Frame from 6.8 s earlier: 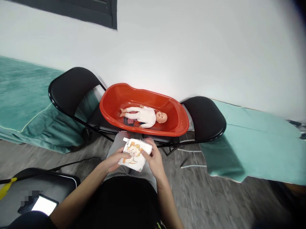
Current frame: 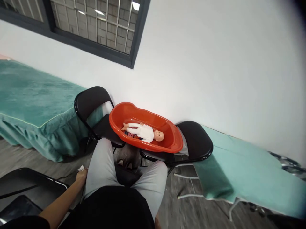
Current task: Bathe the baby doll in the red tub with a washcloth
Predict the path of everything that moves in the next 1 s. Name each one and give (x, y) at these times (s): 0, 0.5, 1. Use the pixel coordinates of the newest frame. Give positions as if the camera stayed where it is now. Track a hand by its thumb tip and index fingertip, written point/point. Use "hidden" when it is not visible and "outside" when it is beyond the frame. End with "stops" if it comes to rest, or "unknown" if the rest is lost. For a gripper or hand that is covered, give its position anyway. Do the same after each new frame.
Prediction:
white printed washcloth: (81, 169) (87, 147) (108, 138)
left hand: (89, 167)/(88, 171) (90, 151)/(88, 153) (108, 141)/(107, 141)

